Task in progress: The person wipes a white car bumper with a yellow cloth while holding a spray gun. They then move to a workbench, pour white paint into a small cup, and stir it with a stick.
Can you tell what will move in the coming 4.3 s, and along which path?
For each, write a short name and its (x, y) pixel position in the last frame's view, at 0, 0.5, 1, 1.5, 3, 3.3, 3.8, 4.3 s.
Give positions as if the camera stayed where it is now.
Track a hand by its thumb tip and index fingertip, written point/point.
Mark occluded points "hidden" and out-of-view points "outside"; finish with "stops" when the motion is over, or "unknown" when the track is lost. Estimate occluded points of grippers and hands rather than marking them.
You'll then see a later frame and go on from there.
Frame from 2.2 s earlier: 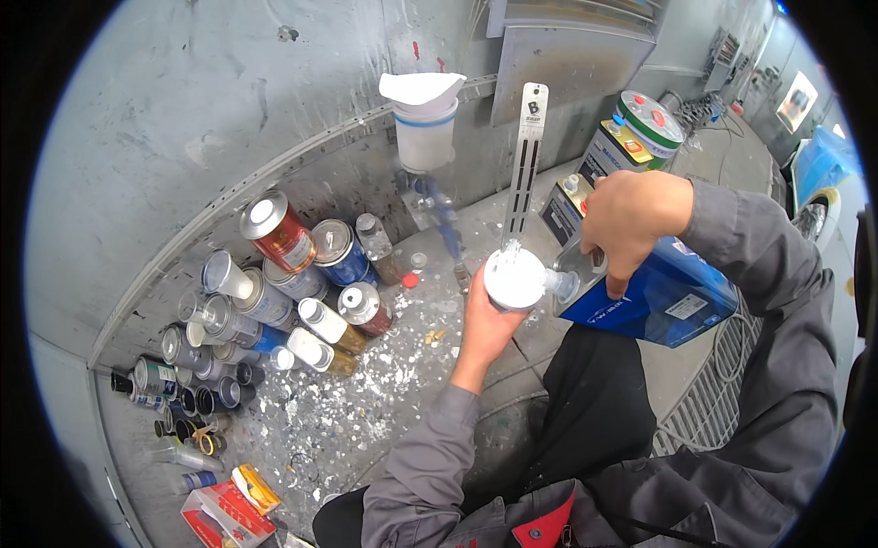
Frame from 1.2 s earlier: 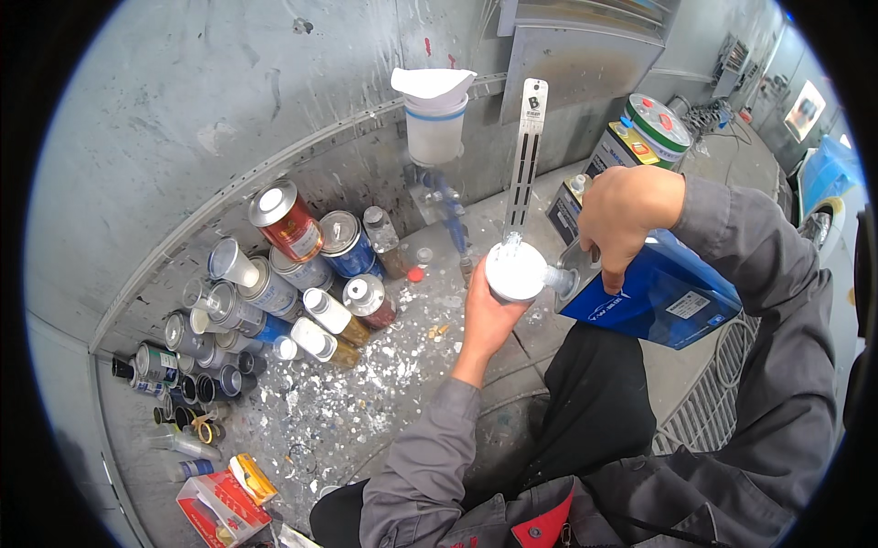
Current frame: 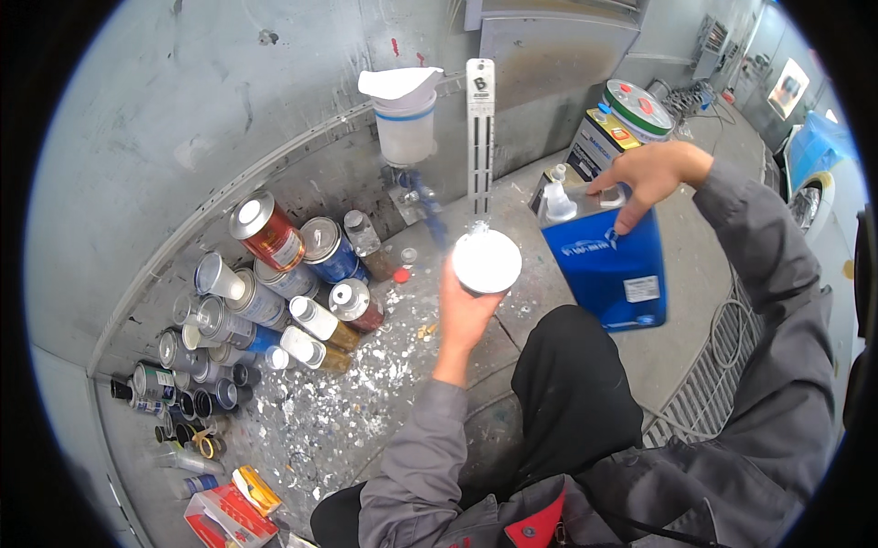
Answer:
blue rectangular metal can: (606, 260) (523, 207) (505, 194) stops
small cup of white paint: (486, 262) (474, 271) (499, 272) (511, 265) (514, 255) stops
slotted paint mixing stick: (480, 148) (459, 154) (500, 157) (545, 195) (562, 154) (556, 139) (562, 162) (559, 144)
left hand: (515, 283)/(475, 241) (501, 296)/(463, 250) (521, 295)/(489, 250) (533, 286)/(501, 243) (533, 280)/(498, 232) stops
right hand: (625, 234)/(603, 193) (528, 209)/(551, 173) (502, 166)/(488, 174) (528, 244)/(515, 235) (540, 194)/(548, 205) (536, 172)/(555, 183) (537, 207)/(562, 217) (536, 175)/(539, 182)

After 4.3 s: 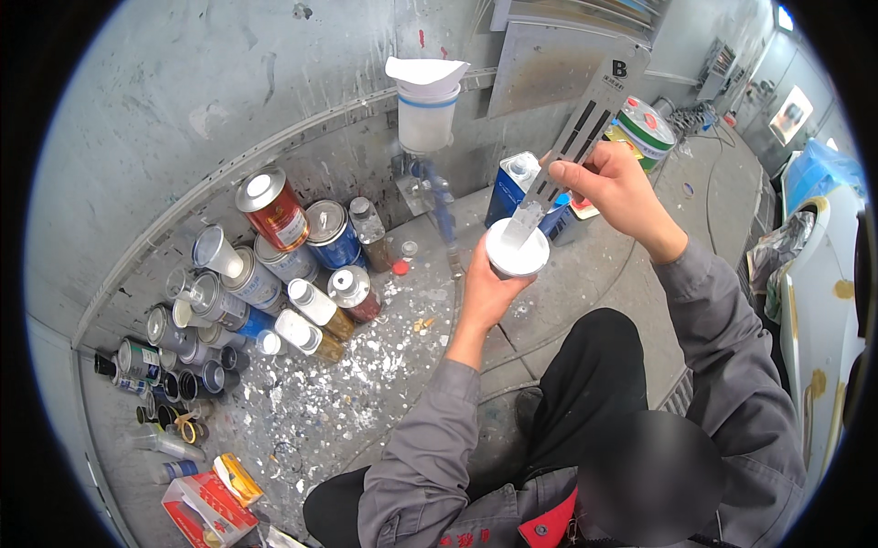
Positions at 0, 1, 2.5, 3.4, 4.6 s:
slotted paint mixing stick: (575, 144) (576, 145) (580, 172) (574, 169) (575, 145)
right hand: (552, 171)/(553, 179) (554, 172)/(552, 181) (552, 209)/(551, 211) (546, 206)/(543, 209) (552, 171)/(550, 175)

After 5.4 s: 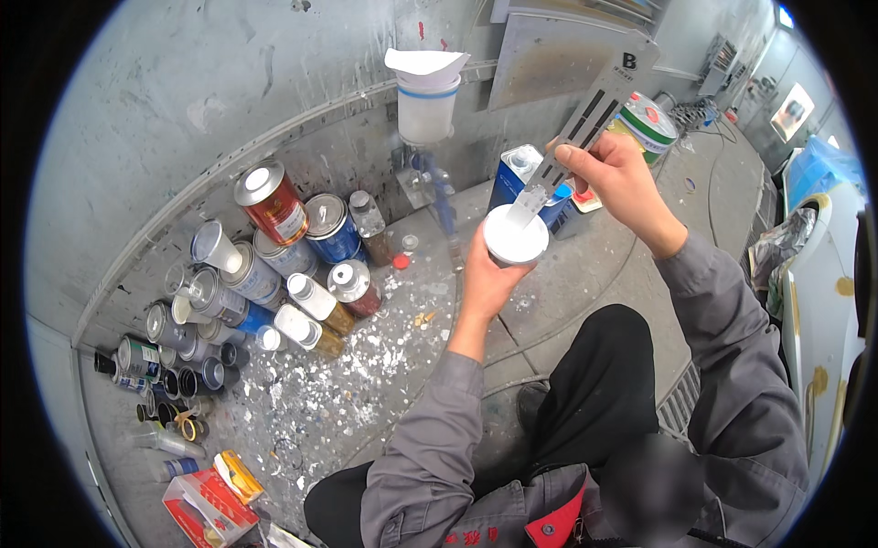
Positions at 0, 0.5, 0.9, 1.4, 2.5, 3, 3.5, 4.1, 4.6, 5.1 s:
slotted paint mixing stick: (580, 132) (575, 150) (578, 132) (580, 142) (576, 135) (577, 140) (586, 150) (581, 136) (580, 132) (574, 157)
right hand: (559, 156)/(557, 165) (550, 187)/(550, 195) (555, 163)/(557, 174) (554, 176)/(553, 185) (553, 168)/(553, 175) (553, 175)/(553, 184) (559, 184)/(562, 194) (559, 167)/(556, 172) (554, 163)/(570, 181) (550, 196)/(557, 202)

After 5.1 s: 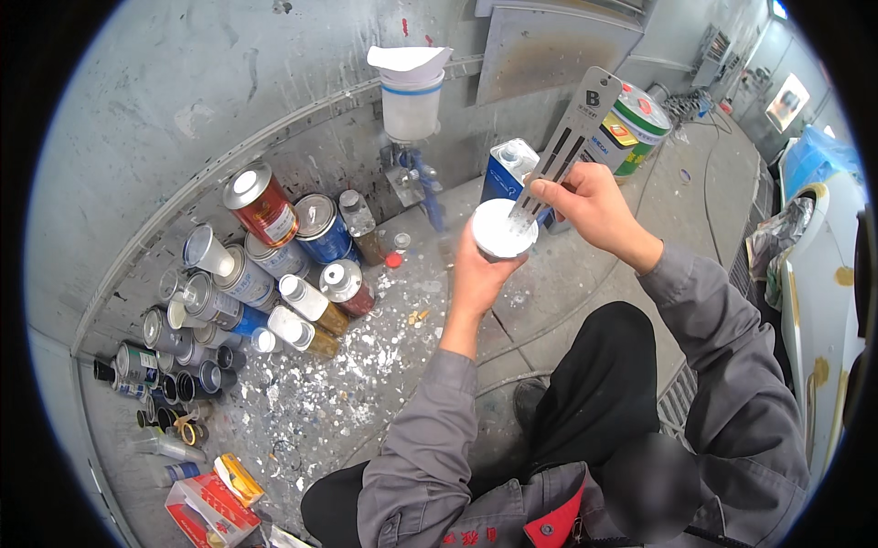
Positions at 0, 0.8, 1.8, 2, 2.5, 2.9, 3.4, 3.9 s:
slotted paint mixing stick: (560, 149) (562, 148) (561, 123) (557, 133) (562, 121) (565, 143) (550, 130) (565, 139)
right hand: (535, 189)/(544, 195) (538, 186)/(541, 191) (537, 154)/(541, 164) (536, 170)/(539, 173) (538, 158)/(543, 166) (538, 179)/(536, 185) (527, 168)/(534, 175) (536, 177)/(535, 181)

